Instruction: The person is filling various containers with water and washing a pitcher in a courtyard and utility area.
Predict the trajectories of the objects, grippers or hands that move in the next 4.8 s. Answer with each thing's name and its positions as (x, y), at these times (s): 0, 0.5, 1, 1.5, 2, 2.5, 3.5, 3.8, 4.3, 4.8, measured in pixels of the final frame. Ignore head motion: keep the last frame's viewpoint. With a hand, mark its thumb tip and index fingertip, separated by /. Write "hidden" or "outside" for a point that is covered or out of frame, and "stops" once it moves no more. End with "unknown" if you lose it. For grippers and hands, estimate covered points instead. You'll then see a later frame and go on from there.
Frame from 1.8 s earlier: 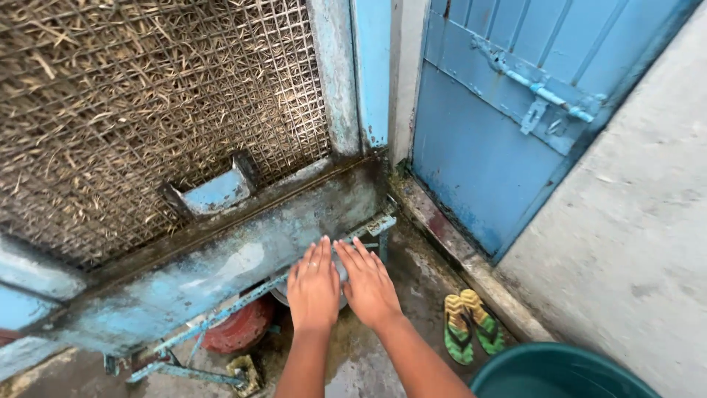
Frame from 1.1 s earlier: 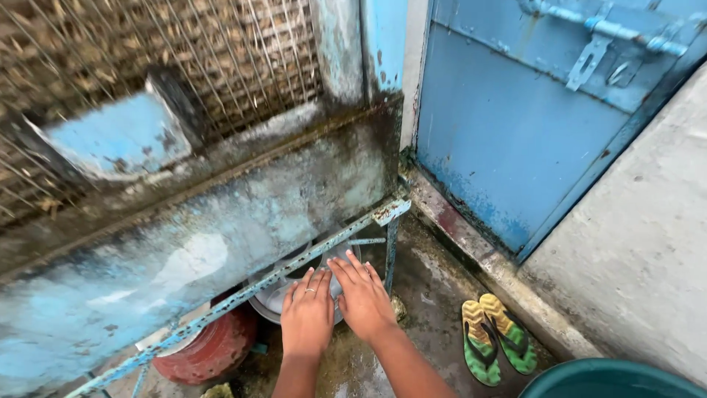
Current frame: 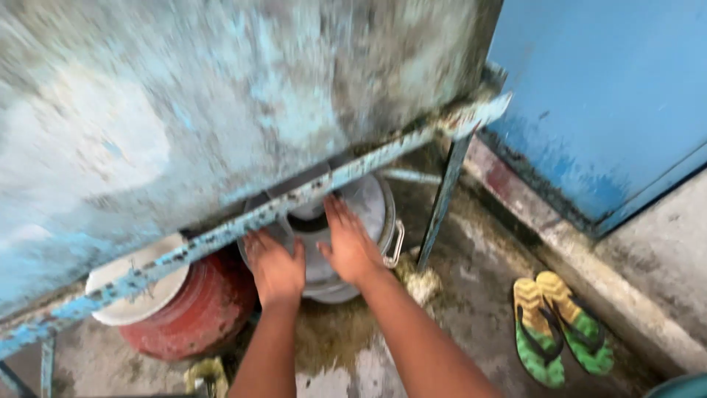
white plastic mug with flower print: (304, 192) (304, 192) (318, 206) (352, 215) outside hidden hidden hidden hidden hidden
left hand: (295, 238)/(257, 226) (307, 214)/(284, 195) (305, 230)/(285, 211) (334, 266)/(306, 236) (486, 362)/(493, 234) unknown
right hand: (319, 247)/(329, 199) (311, 213)/(315, 169) (319, 223)/(321, 215) (351, 257)/(346, 252) (527, 392)/(533, 379) unknown

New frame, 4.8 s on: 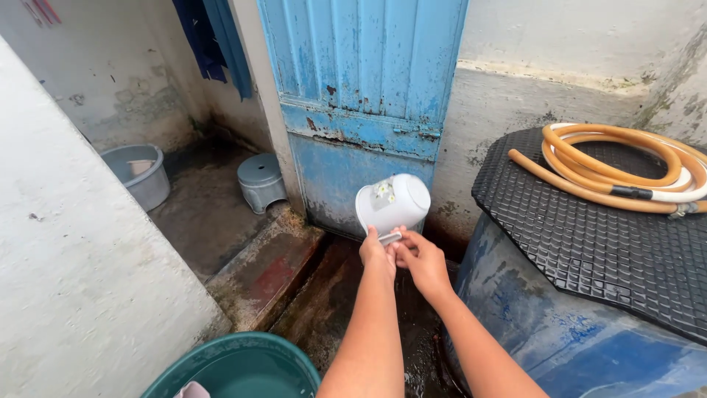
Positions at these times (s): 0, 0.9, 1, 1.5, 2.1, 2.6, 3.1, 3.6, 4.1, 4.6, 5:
white plastic mug with flower print: (392, 205) (369, 218) (370, 221) (396, 232) (318, 213) (315, 188) (312, 165) (300, 152) (251, 109) (169, 93) (116, 66)
left hand: (369, 226)/(386, 229) (353, 239)/(354, 243) (352, 240)/(354, 246) (381, 248)/(375, 249) (335, 246)/(326, 244) (313, 217)/(306, 217) (313, 196)/(306, 197) (308, 183)/(300, 186) (257, 137)/(247, 136) (187, 117)/(179, 116) (123, 91)/(121, 99)
right hand: (399, 244)/(397, 234) (383, 262)/(383, 259) (383, 267)/(384, 264) (398, 284)/(383, 259) (354, 250)/(347, 249) (344, 218)/(333, 218) (338, 191)/(337, 187) (326, 168)/(324, 166) (275, 134)/(283, 106) (192, 105)/(194, 91) (136, 80)/(138, 68)

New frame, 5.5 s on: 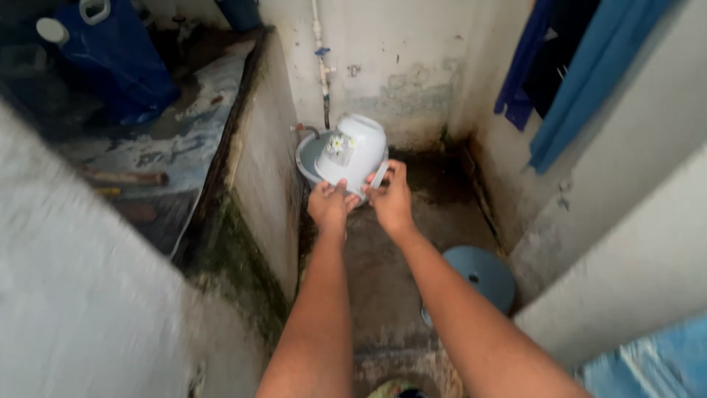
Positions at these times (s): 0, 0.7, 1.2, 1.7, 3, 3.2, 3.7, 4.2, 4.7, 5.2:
white plastic mug with flower print: (351, 154) (288, 72) (203, 25) (165, 10) outside outside outside outside outside outside
left hand: (344, 184)/(332, 183) (277, 115)/(280, 119) (208, 91)/(196, 79) (180, 88)/(164, 75) (68, 14)/(66, 5) outside outside outside outside outside
right hand: (367, 188)/(383, 166) (307, 108)/(319, 89) (231, 72)/(240, 55) (195, 63)/(205, 54) (80, 14)/(84, 27) (68, 15)/(72, 26) outside outside outside outside

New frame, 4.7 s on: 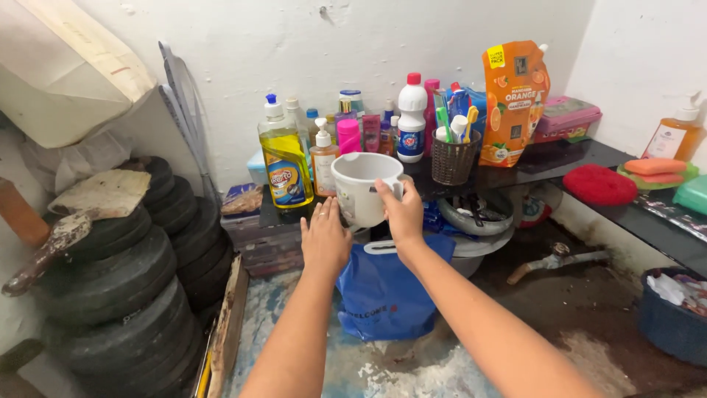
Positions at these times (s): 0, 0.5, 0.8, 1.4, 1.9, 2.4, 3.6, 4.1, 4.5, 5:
white plastic mug with flower print: (367, 188) (345, 170) (340, 159) (348, 141) stops
blue spouted detergent pouch: (387, 290) (387, 290) (387, 290) (387, 290) (395, 278) (391, 281) (281, 319) (281, 309) (286, 296) (289, 312)
left hand: (344, 230)/(332, 198) (345, 206)/(326, 193) (343, 210)/(325, 192) (336, 204)/(329, 193) (340, 236)/(343, 217) (327, 228)/(320, 209) (252, 242)/(262, 236) (258, 254)/(272, 260) (270, 270)/(273, 262) (260, 281)/(277, 290)
right hand: (379, 180)/(383, 188) (360, 171)/(369, 183) (354, 168)/(362, 173) (368, 195)/(381, 186) (362, 243)/(364, 229) (357, 222)/(360, 220) (266, 230)/(263, 240) (263, 224)/(262, 236) (284, 287)/(287, 278) (305, 315)/(292, 305)

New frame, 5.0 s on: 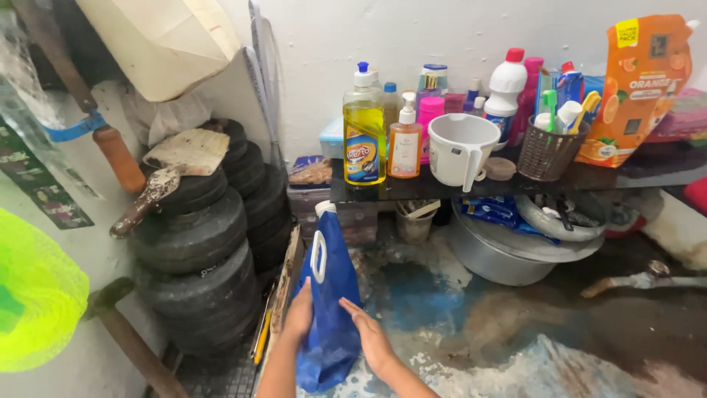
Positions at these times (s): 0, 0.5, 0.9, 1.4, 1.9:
blue spouted detergent pouch: (328, 306) (342, 329) (374, 341) (408, 342) outside
left hand: (303, 279)/(315, 285) (324, 265)/(321, 277) (351, 291)/(345, 275) (373, 286)/(358, 282) outside
right hand: (357, 313)/(340, 303) (395, 353)/(392, 332) outside/(376, 326) (391, 391)/(392, 328) outside

